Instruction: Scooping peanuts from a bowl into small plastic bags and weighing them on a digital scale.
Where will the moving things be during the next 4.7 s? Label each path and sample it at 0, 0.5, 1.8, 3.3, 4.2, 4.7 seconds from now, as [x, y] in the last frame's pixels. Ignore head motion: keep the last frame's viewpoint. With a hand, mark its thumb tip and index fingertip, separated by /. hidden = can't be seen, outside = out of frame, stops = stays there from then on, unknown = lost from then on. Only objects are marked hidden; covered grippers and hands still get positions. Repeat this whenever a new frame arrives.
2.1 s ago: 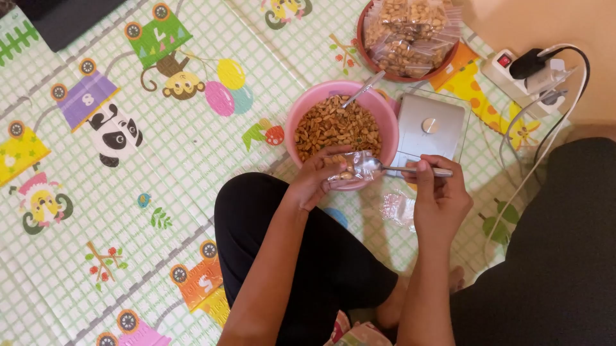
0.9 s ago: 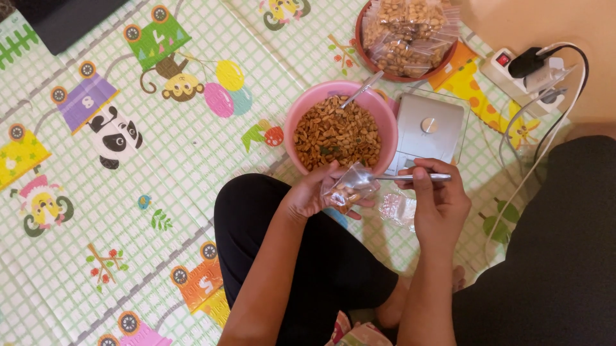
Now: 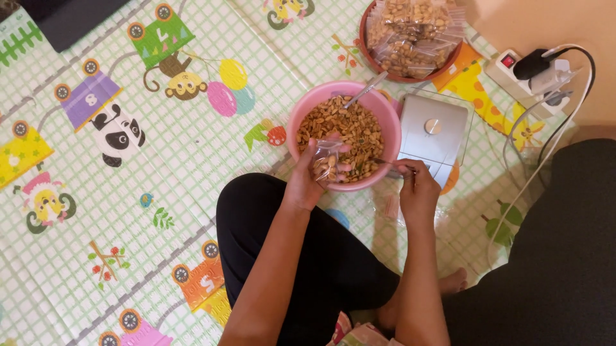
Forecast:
metal spoon: [385, 163] [382, 172] [403, 165] [407, 169] [364, 173] [364, 173]
small plastic bag of peanuts: [326, 161] [325, 161] [343, 181] [352, 185] [357, 189] [364, 191]
left hand: [307, 139]/[335, 134] [307, 136]/[335, 134] [341, 150]/[359, 174] [360, 190]/[375, 178] [359, 174]/[369, 175] [368, 199]/[377, 194]
right hand: [404, 164]/[399, 165] [403, 165]/[397, 165] [431, 160]/[428, 157] [437, 163]/[435, 157] [369, 182]/[371, 167] [366, 189]/[372, 177]

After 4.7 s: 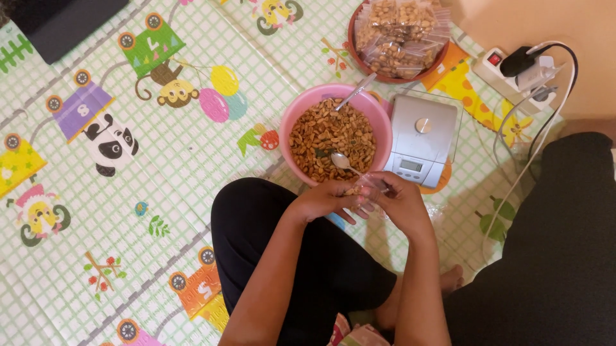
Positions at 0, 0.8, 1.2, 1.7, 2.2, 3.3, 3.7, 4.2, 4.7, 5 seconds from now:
small plastic bag of peanuts: [357, 192] [362, 190] [375, 205] [391, 214] [434, 119] [422, 130] stops
left hand: [362, 200]/[370, 195] [363, 191]/[362, 181] [372, 215]/[371, 206] [389, 219]/[390, 212] [352, 170]/[357, 163] [334, 218]/[355, 220] [349, 218]/[342, 212] stops
right hand: [359, 190]/[365, 178] [363, 189]/[370, 180] [374, 208]/[375, 202] [390, 216]/[392, 208] [434, 131]/[435, 125] [610, 220]/[612, 192] [573, 232]/[597, 201] stops

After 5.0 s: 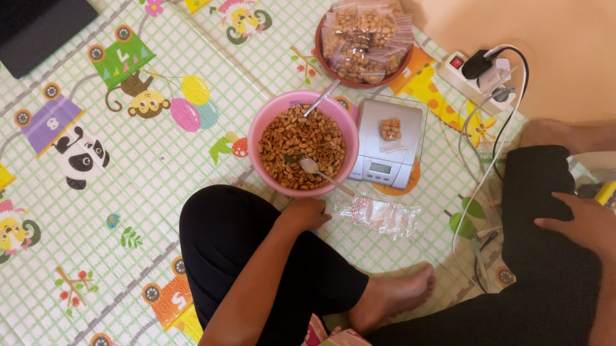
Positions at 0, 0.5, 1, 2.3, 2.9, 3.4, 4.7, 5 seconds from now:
left hand: [326, 219]/[319, 216] [327, 218]/[320, 216] [321, 229]/[319, 222] [315, 221]/[327, 223] [313, 222]/[331, 216] [316, 225]/[337, 211] [325, 224]/[335, 212] [329, 227]/[337, 214]
right hand: [541, 223]/[564, 196] [538, 221]/[559, 192] [538, 220]/[562, 192] [540, 221]/[563, 191] [539, 219]/[562, 191] [540, 220]/[563, 192] [418, 175]/[408, 155] [415, 159]/[406, 145]

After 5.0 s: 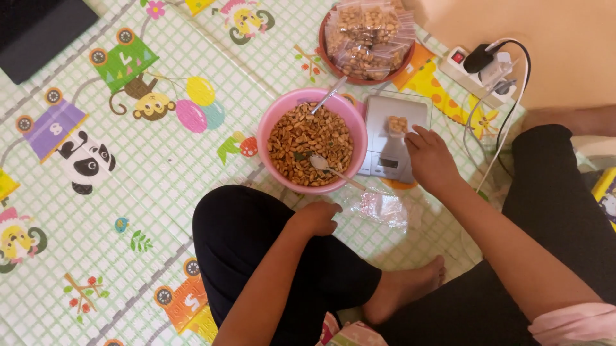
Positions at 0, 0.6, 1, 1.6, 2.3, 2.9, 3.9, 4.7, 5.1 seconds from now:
small plastic bag of peanuts: [397, 130] [378, 188] [369, 192] [368, 194] [365, 191] [352, 186] [321, 166] [323, 163] [326, 165]
left hand: [333, 224]/[339, 211] [370, 210]/[366, 190] [363, 204]/[355, 190] [362, 197]/[349, 188] [356, 195]/[354, 193] [348, 182]/[346, 172] [315, 162]/[311, 158] [316, 164]/[309, 157] [320, 164]/[317, 156]
right hand: [416, 153]/[406, 140] [388, 176]/[390, 167] [363, 196]/[368, 162] [367, 191]/[374, 157] [363, 192]/[365, 167] [347, 174]/[347, 170] [309, 148]/[313, 148] [318, 143]/[320, 146] [322, 152]/[323, 146]

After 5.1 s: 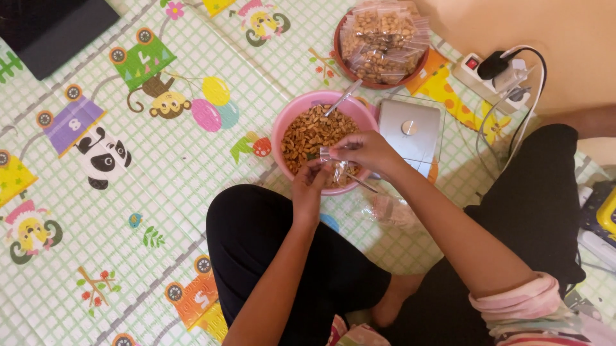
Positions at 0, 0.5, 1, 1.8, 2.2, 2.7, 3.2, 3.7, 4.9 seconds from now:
small plastic bag of peanuts: [336, 169] [354, 189] [369, 204] [375, 201] stops
left hand: [331, 167]/[327, 160] [357, 186]/[355, 179] [374, 197]/[370, 194] [374, 196]/[370, 196] [374, 193]/[371, 192] [381, 210]/[375, 194] [385, 216]/[380, 195] [382, 216]/[372, 194] [377, 205]/[369, 196]
right hand: [333, 156]/[334, 150] [355, 178]/[353, 165] [375, 206]/[374, 185] [383, 206]/[382, 196] [382, 199]/[382, 190] [382, 200]/[381, 191] [383, 199]/[385, 187] [380, 210]/[379, 187] [385, 205]/[385, 185]

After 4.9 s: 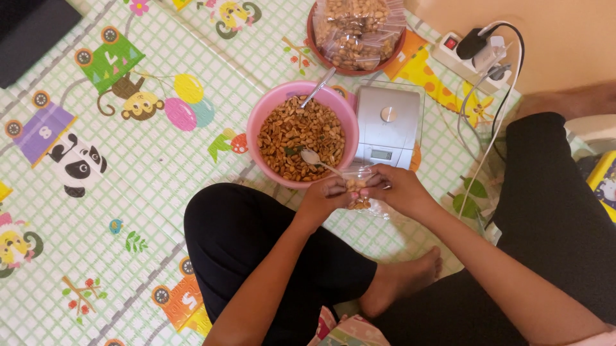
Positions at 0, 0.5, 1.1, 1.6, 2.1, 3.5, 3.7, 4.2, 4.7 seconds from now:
small plastic bag of peanuts: [357, 188] [362, 198] [360, 198] [361, 199] [361, 199] [409, 135] [395, 109] [394, 115] [394, 115]
left hand: [357, 196]/[350, 187] [357, 195]/[356, 193] [353, 194]/[353, 190] [353, 196]/[356, 192] [355, 197]/[354, 191] [360, 211]/[363, 204] [360, 214]/[362, 208] [352, 224]/[345, 222] [338, 220]/[337, 221]
right hand: [366, 195]/[366, 174] [364, 194]/[365, 177] [361, 199]/[360, 176] [365, 196]/[359, 172] [367, 193]/[359, 172] [412, 135]/[410, 132] [406, 121]/[400, 118] [484, 120]/[489, 109] [513, 161]/[502, 146]

